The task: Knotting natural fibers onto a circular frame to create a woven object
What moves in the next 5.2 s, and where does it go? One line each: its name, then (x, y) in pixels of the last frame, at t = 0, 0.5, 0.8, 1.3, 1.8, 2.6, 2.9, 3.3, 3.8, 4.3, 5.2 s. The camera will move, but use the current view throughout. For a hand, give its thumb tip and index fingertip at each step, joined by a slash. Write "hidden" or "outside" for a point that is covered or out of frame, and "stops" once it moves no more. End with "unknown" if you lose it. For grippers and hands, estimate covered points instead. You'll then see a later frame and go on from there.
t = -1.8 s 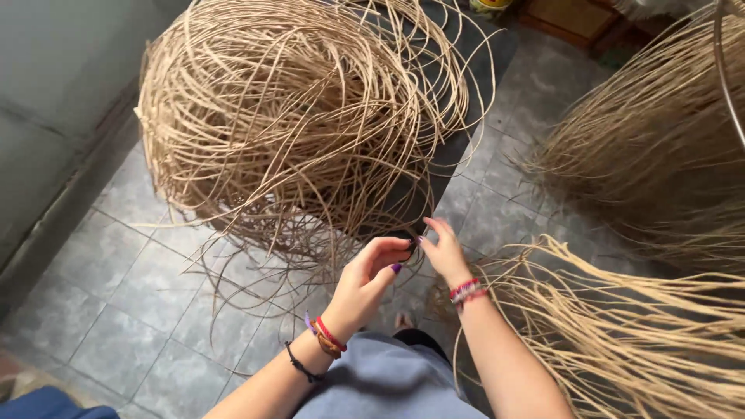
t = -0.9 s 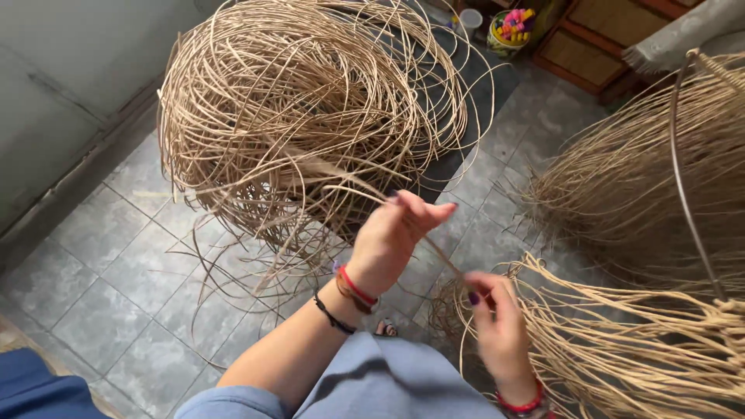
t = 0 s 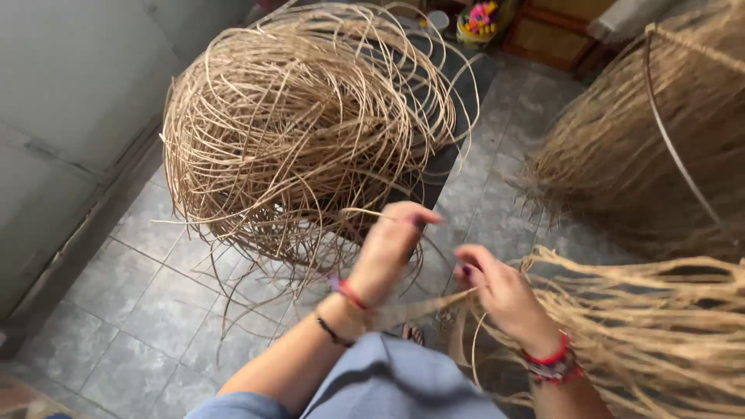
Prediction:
tan fiber strand: (442, 258) (436, 255) (440, 262) (455, 250) (421, 255) (432, 260) (441, 243) (442, 238) (414, 248) (456, 265) (470, 314)
left hand: (415, 230)/(435, 221) (403, 218)/(434, 207) (375, 199)/(410, 194) (413, 213)/(454, 215) (456, 282)/(456, 290) (386, 210)/(408, 218) (415, 226)/(444, 222) (414, 227)/(440, 221) (431, 240)/(459, 238) (423, 239)/(462, 239) (453, 271)/(491, 282)
right hand: (473, 271)/(456, 259) (474, 295)/(463, 266) (495, 306)/(484, 305) (488, 302)/(473, 292) (457, 283)/(443, 262) (473, 302)/(465, 313) (443, 267)/(435, 274) (449, 277)/(435, 281) (444, 280)/(436, 278) (461, 298)/(449, 293) (468, 344)/(452, 330)

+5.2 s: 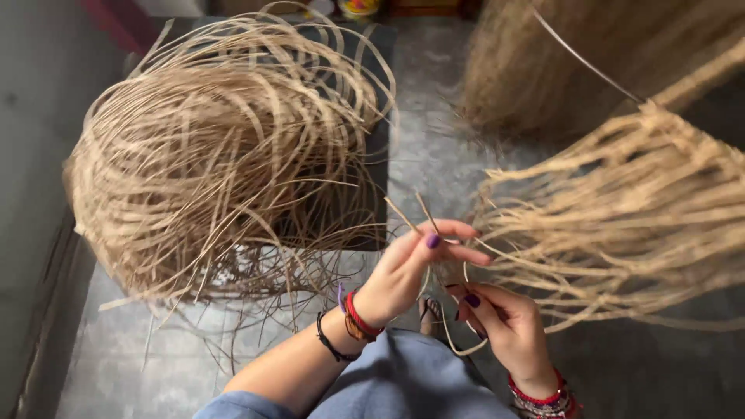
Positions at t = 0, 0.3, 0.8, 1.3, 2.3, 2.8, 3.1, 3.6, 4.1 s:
tan fiber strand: (463, 270) (502, 311) (625, 346) outside outside outside (731, 390) outside outside
left hand: (432, 238)/(470, 233) (521, 289)/(540, 305) (610, 273)/(620, 290) outside outside/(738, 392) outside (652, 378)/(642, 373) (722, 374)/(718, 372) outside
right hand: (472, 297)/(453, 291) (514, 339)/(489, 335) outside/(649, 412) outside outside (740, 414)/outside outside outside outside

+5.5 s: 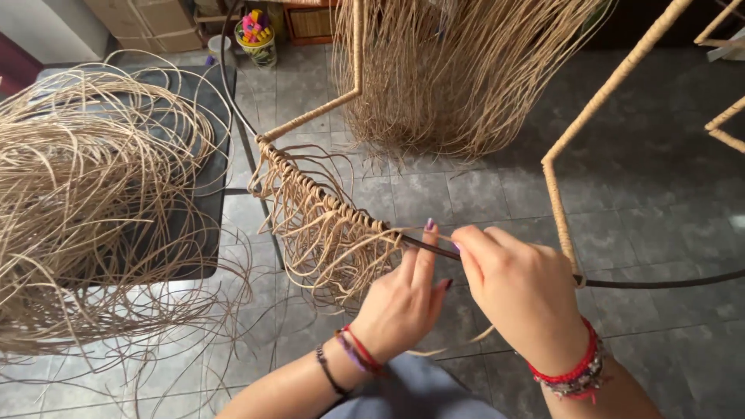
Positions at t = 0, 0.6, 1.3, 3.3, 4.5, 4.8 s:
tan fiber strand: (460, 274) (465, 243) (486, 287) (457, 276) (437, 274) (434, 262)
left hand: (448, 283)/(434, 231) (447, 273)/(450, 290) (457, 267)/(442, 234) (238, 236)/(242, 230) (365, 138)/(370, 197) (360, 114)/(372, 176)
right hand: (464, 243)/(463, 246) (478, 305)/(491, 270) (477, 308)/(475, 291) (470, 305)/(452, 290) (441, 321)/(426, 315) (444, 320)/(429, 313)

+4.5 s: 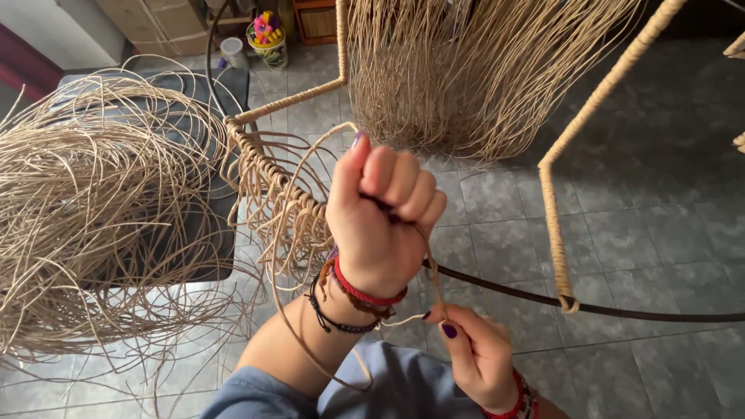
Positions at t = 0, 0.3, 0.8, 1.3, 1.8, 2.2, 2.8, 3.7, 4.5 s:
tan fiber strand: (434, 279) (431, 267) (389, 273) (289, 243) (375, 239) (387, 239) hidden hidden hidden
tan fiber strand: hidden hidden hidden hidden hidden hidden hidden (114, 265) (161, 250)
left hand: (363, 140)/(369, 199) (358, 115)/(371, 178) (350, 307)/(364, 353) (293, 269)/(307, 296) (395, 269)/(420, 252) (384, 313)/(400, 286) (126, 329)/(124, 305) (154, 283)/(171, 280) (168, 280)/(187, 272)
right hand: (446, 325)/(431, 319) (449, 324)/(435, 316) (408, 341)/(414, 324) (434, 262)/(438, 257) (465, 253)/(464, 253) (400, 313)/(388, 300) (173, 310)/(155, 293) (157, 246)/(150, 257) (195, 244)/(180, 244)

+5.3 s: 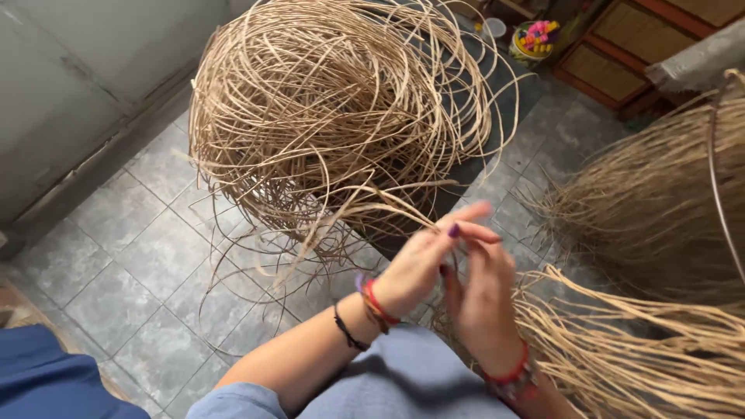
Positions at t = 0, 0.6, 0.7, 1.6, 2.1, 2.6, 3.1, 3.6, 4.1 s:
tan fiber strand: (419, 219) (428, 218) (442, 241) (468, 310) (481, 409) outside outside outside outside
left hand: (452, 223)/(488, 221) (449, 225)/(482, 231) (400, 183)/(438, 191) (456, 274)/(481, 302) (515, 417)/outside outside outside outside outside
right hand: (456, 264)/(461, 236) (467, 272)/(457, 273) (480, 287)/(470, 295) (490, 373)/(472, 377) outside outside outside outside outside

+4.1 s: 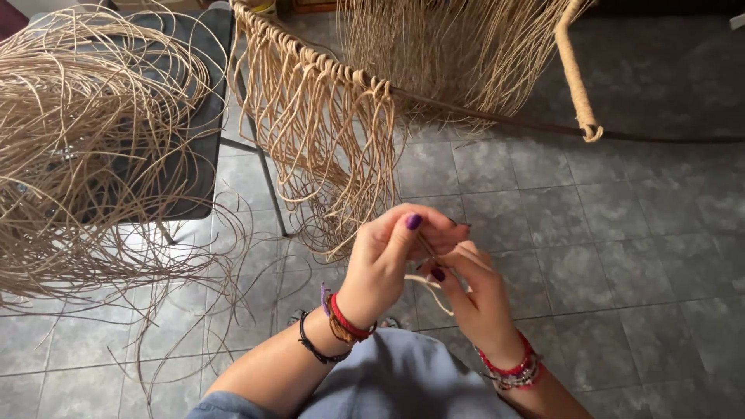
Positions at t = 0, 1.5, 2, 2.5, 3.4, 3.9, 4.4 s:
tan fiber strand: (428, 254) (419, 252) (410, 238) (404, 252) (430, 242) (424, 214) (473, 84)
left hand: (413, 215)/(444, 226) (358, 273)/(361, 272) (338, 263)/(347, 258) (338, 268)/(341, 267) (385, 240)/(367, 241) (369, 207)/(358, 208) (390, 211)/(406, 194)
right hand: (441, 268)/(425, 272) (473, 260)/(465, 265) (476, 252)/(470, 259) (460, 257)/(460, 261) (487, 263)/(472, 267) (491, 233)/(477, 233) (515, 114)/(508, 117)

